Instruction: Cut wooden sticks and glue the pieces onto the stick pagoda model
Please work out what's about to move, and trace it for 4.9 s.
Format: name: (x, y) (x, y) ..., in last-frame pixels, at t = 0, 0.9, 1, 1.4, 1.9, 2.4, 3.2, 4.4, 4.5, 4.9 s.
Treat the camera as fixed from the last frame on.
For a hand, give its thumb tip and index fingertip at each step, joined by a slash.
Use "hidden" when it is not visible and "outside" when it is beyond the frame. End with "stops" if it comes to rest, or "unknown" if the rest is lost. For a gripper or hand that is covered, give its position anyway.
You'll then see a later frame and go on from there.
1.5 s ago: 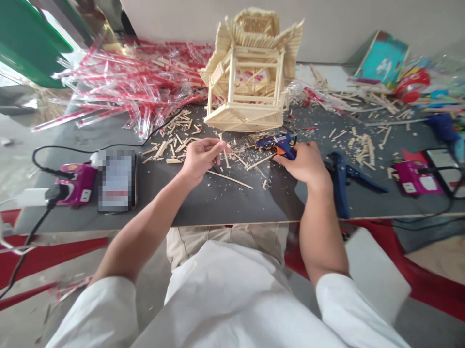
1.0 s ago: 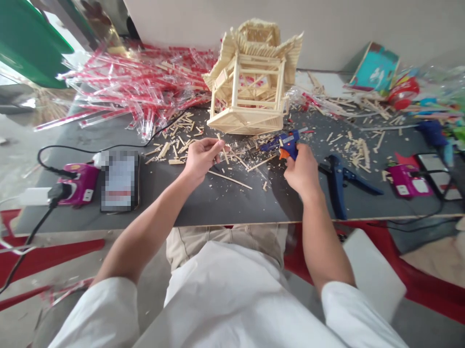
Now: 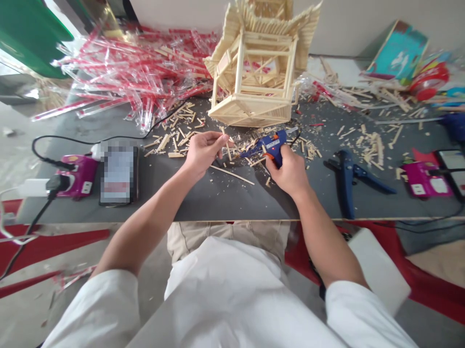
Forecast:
blue hot glue gun with orange trigger: (270, 144) (290, 135) (287, 138) stops
left hand: (234, 133)/(228, 141) (233, 133)/(227, 140) (232, 132)/(227, 140) (227, 127)/(223, 137) (226, 126)/(223, 137) (234, 134)/(226, 143) (235, 136)/(228, 144) (237, 140)/(229, 145) stops
right hand: (268, 158)/(271, 155) (273, 152)/(285, 147) (274, 152)/(289, 145) (241, 166)/(235, 164) (232, 165)/(230, 165) (240, 157)/(241, 156) (234, 162)/(239, 155) (233, 165)/(236, 158) (232, 165)/(236, 158) (272, 138)/(275, 135)

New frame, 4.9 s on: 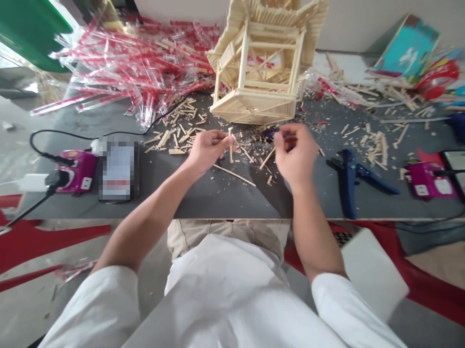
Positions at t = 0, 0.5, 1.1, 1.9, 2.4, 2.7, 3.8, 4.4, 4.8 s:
blue hot glue gun with orange trigger: (273, 133) (289, 138) (282, 135) (296, 125) (294, 124) (291, 124) (292, 124) (290, 125) (287, 132)
left hand: (238, 138)/(231, 143) (240, 139)/(233, 143) (240, 138)/(233, 143) (243, 141)/(234, 145) (242, 145)/(238, 151) (242, 145)/(237, 151) (245, 146)/(238, 151) (244, 147)/(238, 151) (242, 141)/(235, 145)
right hand: (275, 136)/(278, 132) (277, 145)/(294, 142) (271, 149)/(285, 147) (281, 142)/(292, 139) (285, 141)/(290, 137) (285, 141)/(289, 135) (287, 140)/(289, 135) (284, 141)/(288, 135) (279, 147)/(285, 142)

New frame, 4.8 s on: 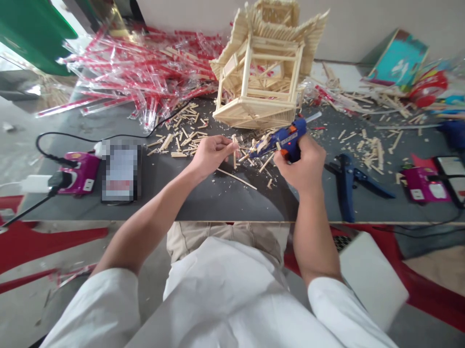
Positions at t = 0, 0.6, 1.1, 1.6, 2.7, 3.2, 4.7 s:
blue hot glue gun with orange trigger: (286, 137) (278, 142) (278, 142) (279, 142) (283, 139) stops
short wooden stick with small end pieces: (235, 153) (235, 152) (235, 153) (235, 153) (238, 152) (239, 157) (243, 168)
left hand: (243, 145)/(236, 149) (243, 144)/(235, 149) (244, 145)/(235, 149) (244, 145)/(235, 149) (244, 142)/(240, 148) (246, 146)/(240, 151) (255, 170)/(245, 168)
right hand: (278, 152)/(284, 147) (279, 155)/(279, 152) (279, 155)/(279, 152) (281, 154)/(280, 152) (247, 165)/(246, 171) (237, 173)/(237, 177) (259, 158)/(257, 147)

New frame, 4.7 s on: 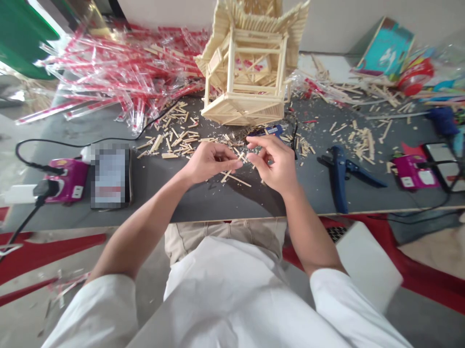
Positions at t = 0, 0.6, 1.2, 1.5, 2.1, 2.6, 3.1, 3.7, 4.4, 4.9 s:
short wooden stick with small end pieces: (234, 165) (233, 166) (233, 168) (232, 167) (245, 118) (266, 39) (273, 52) (278, 61) (259, 63) (259, 62)
left hand: (246, 167)/(237, 166) (246, 168)/(236, 167) (245, 169)/(237, 169) (244, 168)/(237, 167) (227, 107)/(222, 111) (260, 49)/(257, 56) (272, 57)/(266, 57) (273, 61)/(271, 64) (235, 61)/(237, 57) (234, 67)/(238, 74)
right hand: (249, 155)/(247, 144) (246, 156)/(244, 149) (254, 149)/(249, 146) (257, 147)/(254, 144) (304, 109)/(289, 114) (286, 25)/(276, 24) (273, 54)/(278, 57) (280, 57)/(288, 68) (282, 67)/(289, 68) (290, 61)/(285, 63)

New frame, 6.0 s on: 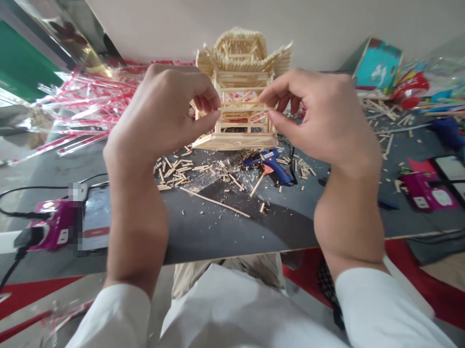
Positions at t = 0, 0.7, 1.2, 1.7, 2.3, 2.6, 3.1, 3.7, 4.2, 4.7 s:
left hand: (218, 118)/(217, 116) (220, 118)/(220, 120) (213, 117)/(218, 115) (223, 118)/(230, 114) (229, 117)/(234, 115) (227, 116)/(233, 117) (230, 115)/(234, 116) (227, 115)/(234, 115) (227, 114)/(235, 115) (208, 104)/(213, 104)
right hand: (258, 118)/(259, 110) (265, 118)/(262, 118) (268, 116)/(264, 119) (264, 117)/(262, 119) (281, 116)/(274, 110) (269, 119)/(270, 120) (264, 117)/(260, 123) (265, 120)/(270, 121) (272, 118)/(274, 117) (339, 63)/(326, 85)

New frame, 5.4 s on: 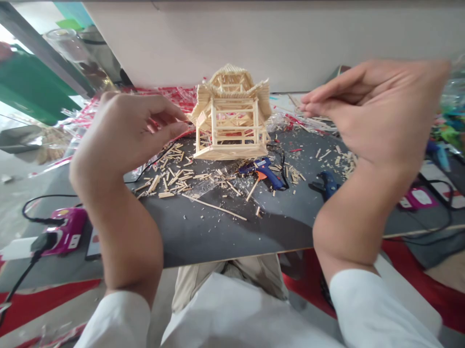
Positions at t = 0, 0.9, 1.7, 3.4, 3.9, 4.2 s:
wooden stick pagoda model: (232, 114) (232, 114) (232, 114) (232, 116) (228, 71) (219, 69)
left hand: (189, 128)/(184, 126) (188, 132)/(189, 133) (199, 138)/(198, 132) (220, 152)/(220, 143) (219, 148)/(216, 134) (210, 150)/(210, 133)
right hand: (303, 103)/(309, 100) (310, 111)/(306, 119) (278, 107)/(276, 115) (249, 122)/(252, 130) (249, 113)/(253, 119) (243, 115)/(243, 120)

